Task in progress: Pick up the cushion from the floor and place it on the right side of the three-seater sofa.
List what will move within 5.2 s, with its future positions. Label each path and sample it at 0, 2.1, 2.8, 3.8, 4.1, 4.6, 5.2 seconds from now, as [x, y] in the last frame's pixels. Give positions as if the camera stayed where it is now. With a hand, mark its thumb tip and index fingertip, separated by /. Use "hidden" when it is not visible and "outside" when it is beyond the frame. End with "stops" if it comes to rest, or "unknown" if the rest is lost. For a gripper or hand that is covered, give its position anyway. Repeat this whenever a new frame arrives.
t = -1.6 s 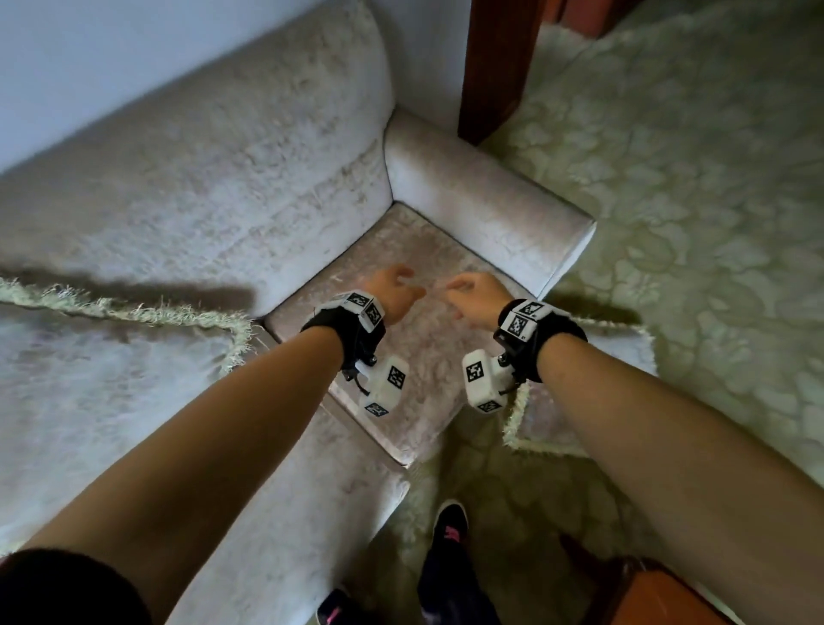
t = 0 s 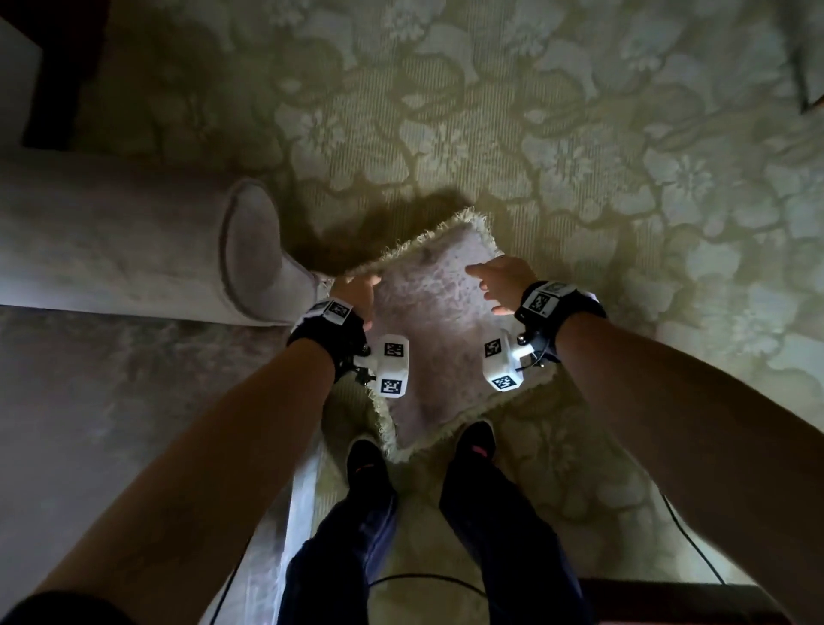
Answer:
pinkish velvet fringed cushion: [438, 329] hidden hidden outside outside outside outside

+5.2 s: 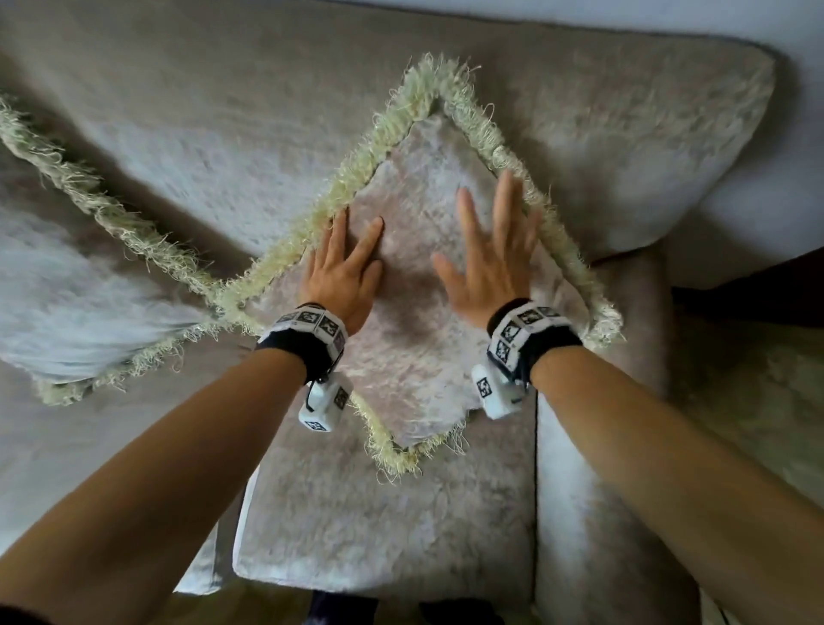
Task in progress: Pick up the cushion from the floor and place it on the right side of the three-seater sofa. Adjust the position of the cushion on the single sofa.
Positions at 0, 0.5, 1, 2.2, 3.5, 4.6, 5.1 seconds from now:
left hand: [378, 261]/[377, 218] [380, 277]/[363, 230] [379, 297]/[373, 254] [397, 278]/[393, 245] [285, 356]/[264, 337] unknown
right hand: [436, 245]/[466, 187] [446, 333]/[451, 349] [419, 484]/[422, 482] [394, 373]/[387, 355] [464, 388]/[477, 388] unknown

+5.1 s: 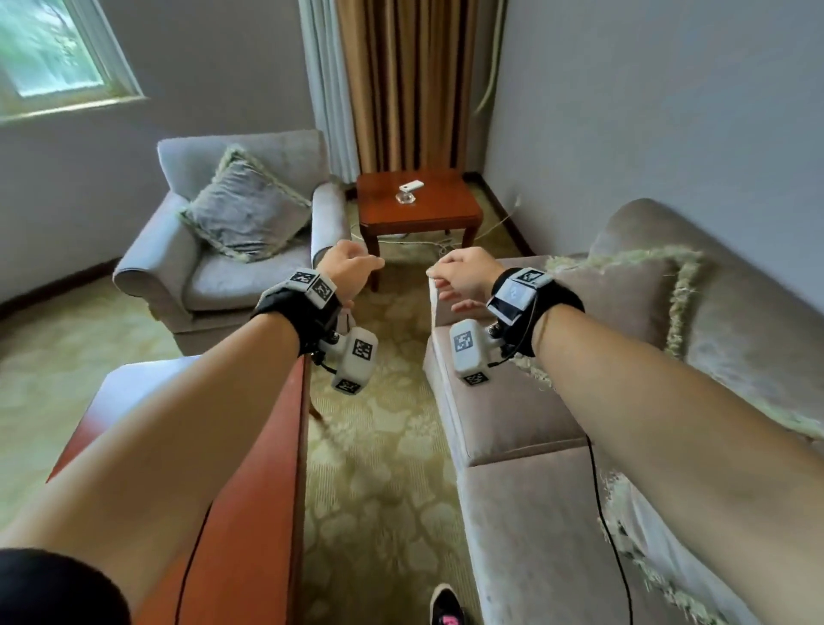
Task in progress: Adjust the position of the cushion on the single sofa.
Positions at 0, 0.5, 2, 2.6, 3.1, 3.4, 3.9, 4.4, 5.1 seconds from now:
grey velvet fringed cushion: [245, 209] [245, 209] [245, 209] [245, 209] [245, 209] [235, 208] [236, 194] [231, 169] [235, 179]
left hand: [385, 258]/[369, 260] [305, 205]/[295, 207] [201, 140]/[195, 144] [193, 143]/[192, 146] [199, 187]/[195, 190] [204, 203]/[197, 202] [202, 196]/[201, 198] [201, 157]/[201, 157] [208, 166]/[208, 168]
right hand: [428, 271]/[432, 274] [336, 197]/[339, 196] [225, 136]/[227, 135] [220, 142]/[222, 141] [226, 161]/[230, 150] [236, 177]/[238, 169] [240, 163]/[242, 158] [260, 158]/[265, 152] [269, 172]/[278, 175]

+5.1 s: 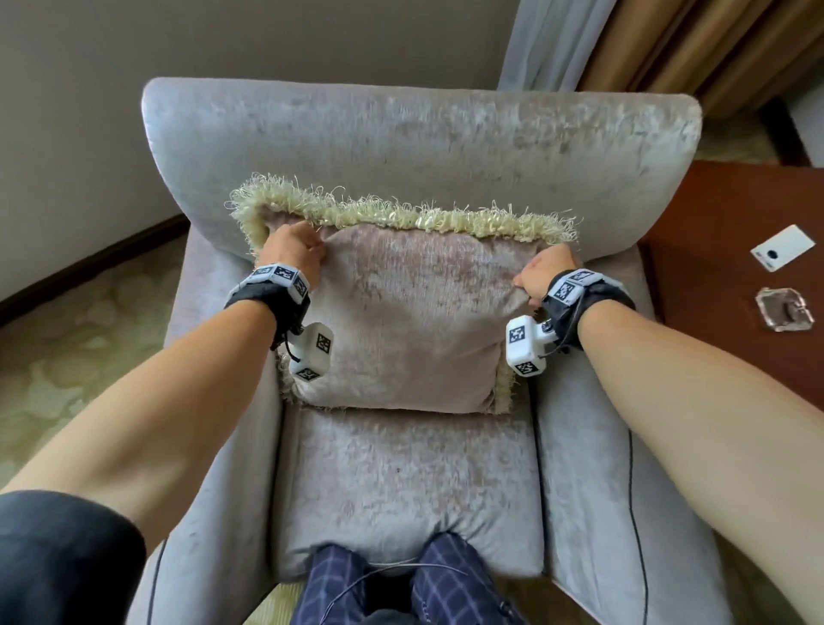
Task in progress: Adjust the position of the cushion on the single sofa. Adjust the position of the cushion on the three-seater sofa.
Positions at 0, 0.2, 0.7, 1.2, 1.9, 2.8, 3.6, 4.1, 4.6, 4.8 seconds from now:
grey velvet fringed cushion: [409, 309] [410, 310] [408, 311] [433, 351] [433, 351] hidden hidden hidden hidden hidden
left hand: [322, 243]/[320, 245] [323, 247]/[322, 249] [321, 250]/[324, 254] [376, 240]/[354, 216] outside unknown
right hand: [511, 280]/[524, 274] [518, 272]/[521, 273] [513, 267]/[516, 265] [509, 269]/[517, 278] outside unknown

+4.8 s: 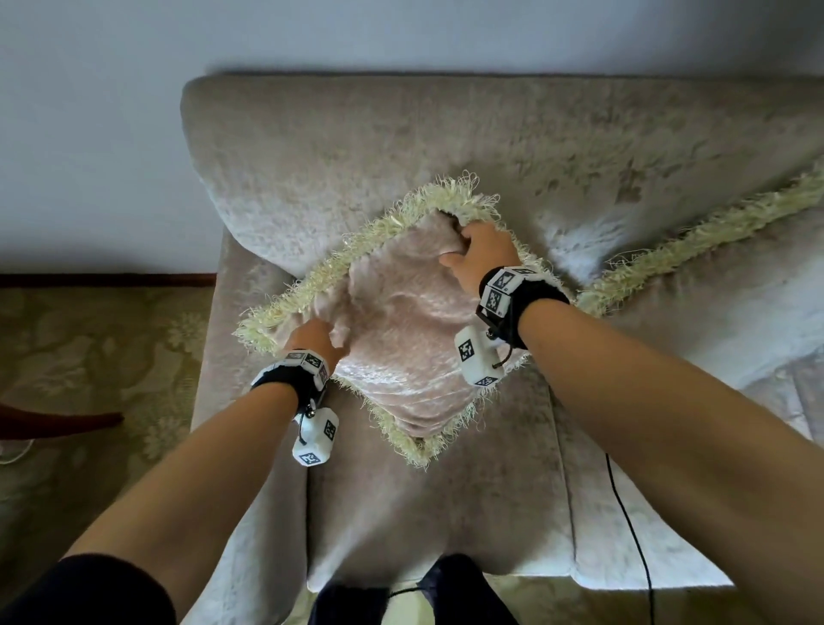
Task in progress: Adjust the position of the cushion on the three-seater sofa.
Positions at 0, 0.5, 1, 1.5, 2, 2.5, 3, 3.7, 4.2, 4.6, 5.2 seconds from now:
pink velvet fringed cushion: [406, 322] [411, 311] [449, 257] [433, 291] [427, 299] [429, 313] [433, 305] [418, 302] stops
left hand: [349, 349]/[331, 328] [357, 335]/[329, 297] [352, 207]/[358, 203] [375, 224]/[379, 226] [367, 249]/[364, 252] [345, 245]/[345, 248] [367, 229]/[366, 232] [507, 231]/[489, 189] outside outside outside
right hand: [440, 256]/[454, 250] [460, 249]/[478, 245] [575, 184]/[574, 183] [534, 238]/[547, 241] [531, 247]/[537, 255] [540, 265]/[544, 266] [545, 263]/[551, 269] [597, 222]/[588, 254] outside outside outside

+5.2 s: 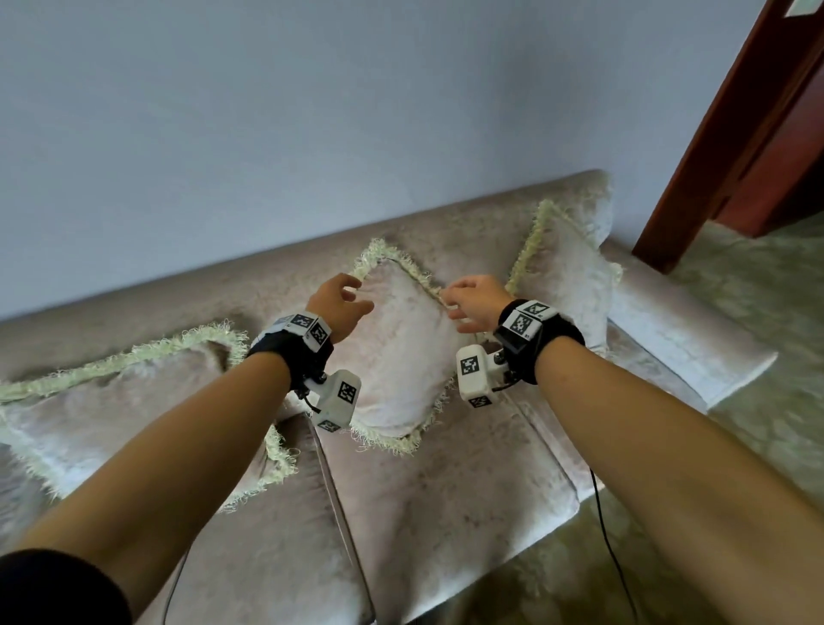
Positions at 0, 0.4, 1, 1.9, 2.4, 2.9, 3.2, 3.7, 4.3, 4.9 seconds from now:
beige velvet fringed cushion: [393, 348] [393, 348] [393, 348] [371, 349] [377, 341] [376, 300] [390, 322] stops
left hand: [371, 300]/[360, 284] [349, 285]/[338, 272] [306, 312]/[293, 315] [311, 354]/[293, 361] [320, 341]/[310, 349] [316, 274]/[298, 278] [321, 297]/[310, 294] [334, 313]/[317, 306] [380, 255]/[376, 257] [488, 243]/[480, 240]
right hand: [437, 294]/[441, 296] [437, 266]/[441, 266] [378, 262]/[378, 263] [370, 289]/[364, 263] [393, 271]/[400, 272] [422, 246]/[430, 247] [428, 267]/[437, 271] [426, 284]/[432, 283] [435, 244]/[443, 253] [519, 233]/[521, 224]

